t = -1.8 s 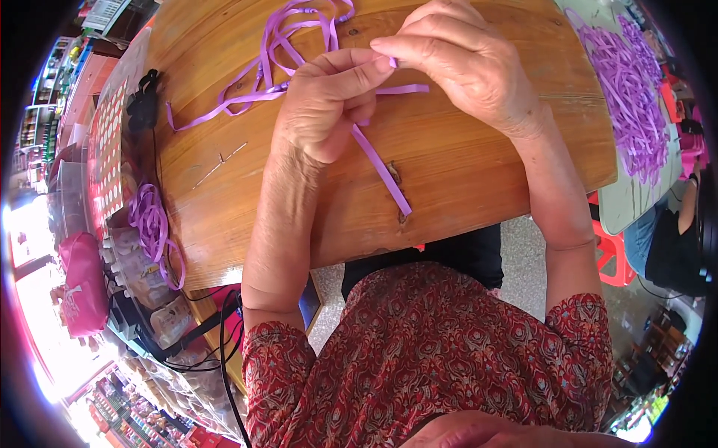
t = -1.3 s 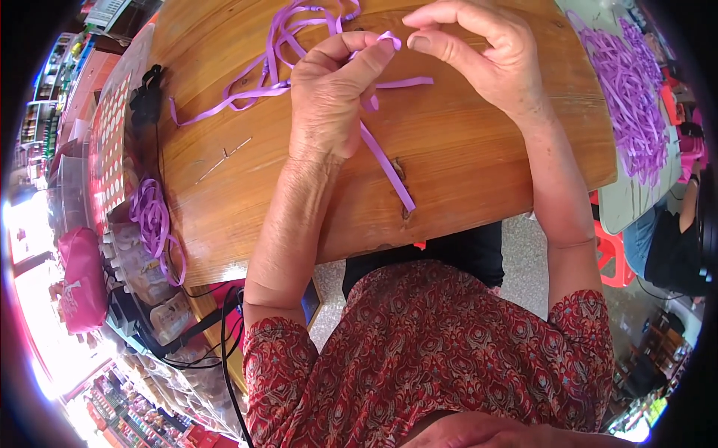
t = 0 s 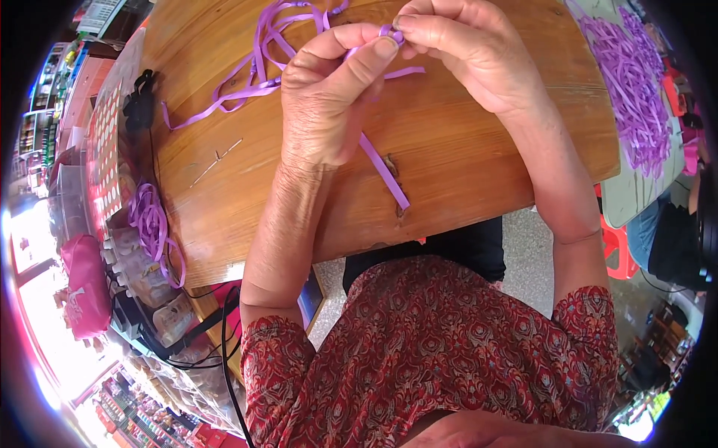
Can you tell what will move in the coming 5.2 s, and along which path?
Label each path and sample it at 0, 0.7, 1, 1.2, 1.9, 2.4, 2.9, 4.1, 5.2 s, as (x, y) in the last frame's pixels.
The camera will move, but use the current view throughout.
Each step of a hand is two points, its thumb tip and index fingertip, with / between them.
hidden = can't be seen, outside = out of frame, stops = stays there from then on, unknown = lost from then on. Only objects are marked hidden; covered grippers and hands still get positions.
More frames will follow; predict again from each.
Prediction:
purple ribbon lanyard with plastic clasp: (390, 34) (376, 28) (383, 30) (385, 26) (384, 40) (372, 32) (372, 29) (389, 34) (348, 46)
left hand: (384, 45)/(380, 33) (372, 40)/(372, 30) (379, 42)/(377, 28) (371, 40)/(372, 31) (371, 43)/(370, 40) (355, 37)/(352, 33) (356, 37)/(352, 36) (375, 36)/(374, 39) (259, 62)/(258, 57)
right hand: (408, 20)/(400, 27) (409, 29)/(408, 20) (412, 22)/(409, 17) (424, 25)/(416, 17) (415, 36)/(411, 18) (417, 53)/outside (416, 31)/(402, 6) (414, 36)/(402, 28) outside

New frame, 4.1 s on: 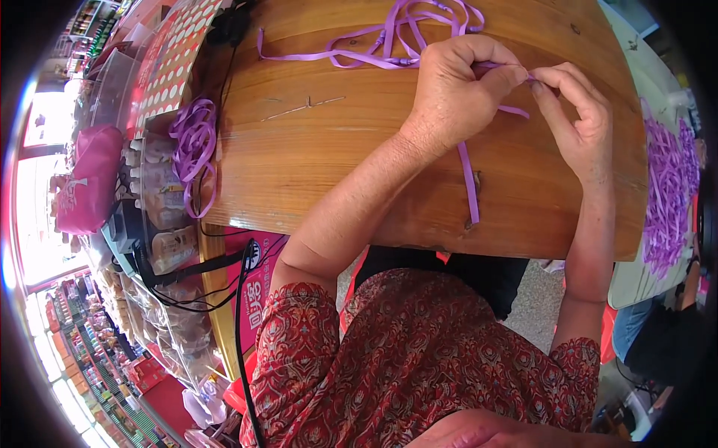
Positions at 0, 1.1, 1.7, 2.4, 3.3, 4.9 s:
purple ribbon lanyard with plastic clasp: (527, 76) (473, 64) (479, 37) (506, 95) (520, 99) (516, 186)
left hand: (519, 73)/(517, 74) (390, 36)/(390, 31) (398, 32)/(403, 27) (504, 103)/(508, 94) (237, 107)/(242, 98) (504, 135)/(512, 127)
right hand: (543, 87)/(537, 76) (603, 61)/(607, 50) (558, 72)/(564, 57) (517, 109)/(523, 85) (683, 196)/(683, 190) (539, 137)/(542, 104)

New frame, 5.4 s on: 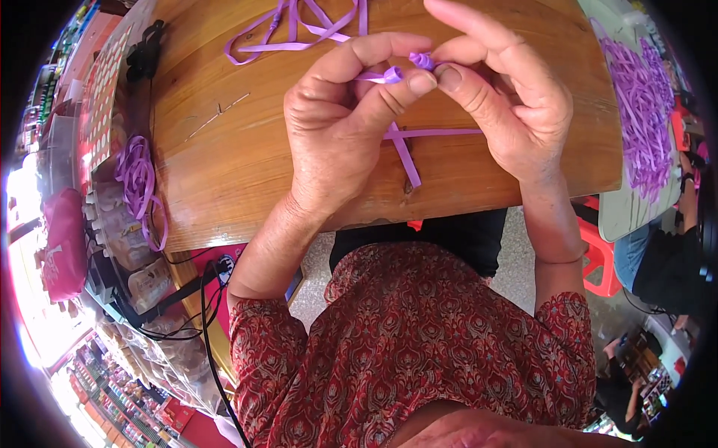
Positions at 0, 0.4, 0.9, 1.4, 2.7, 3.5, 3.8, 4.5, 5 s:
purple ribbon lanyard with plastic clasp: (432, 132) (426, 132) (431, 69) (420, 68) (419, 68) (467, 136) (458, 119) (450, 108) (442, 105)
left hand: (427, 78)/(424, 52) (414, 84)/(414, 58) (417, 85)/(415, 67) (436, 86)/(431, 42) (240, 46)/(265, 15) (374, 42)/(381, 28) (411, 39)/(410, 22) (394, 34)/(406, 29) (380, 44)/(392, 18)
right hand: (449, 74)/(442, 23) (440, 91)/(429, 34) (468, 74)/(449, 35) (456, 72)/(447, 37) (359, 118)/(355, 106) (482, 48)/(452, 22) (461, 20)/(438, 7) (433, 44)/(429, 18) (459, 28)/(444, 15)

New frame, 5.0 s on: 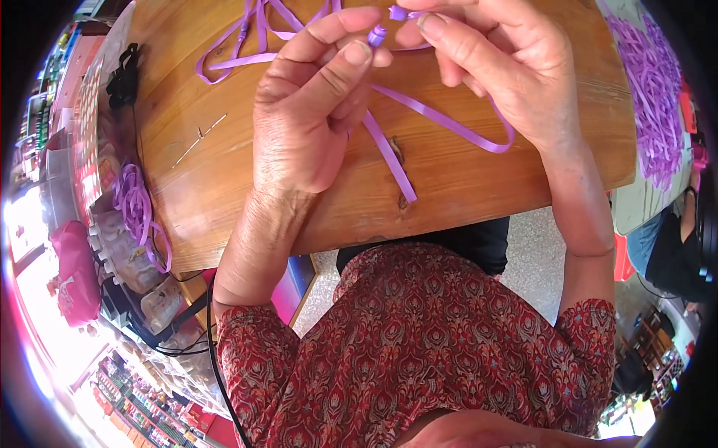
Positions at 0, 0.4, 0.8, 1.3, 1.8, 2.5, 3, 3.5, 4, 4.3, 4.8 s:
purple ribbon lanyard with plastic clasp: (432, 114) (421, 110) (415, 110) (416, 108) (415, 112) (416, 108) (425, 107) (429, 86) (430, 94) (436, 98) (423, 75)
left hand: (351, 47)/(364, 13) (369, 48)/(379, 24) (368, 49)/(375, 36) (378, 50)/(385, 43) (388, 58)/(399, 53) (393, 66)/(403, 59) (396, 77)/(398, 56) (412, 99)/(406, 70) (420, 112)/(415, 84) (423, 113)/(419, 88) (408, 93)/(408, 71)
right hand: (444, 19)/(425, 4) (419, 44)/(417, 18) (420, 50)/(411, 16) (423, 50)/(412, 26) (425, 60)/(419, 32) (435, 59)/(426, 31) (439, 60)/(426, 38) (447, 82)/(435, 60) (446, 97)/(436, 71) (452, 101)/(433, 79) (444, 89)/(429, 61)

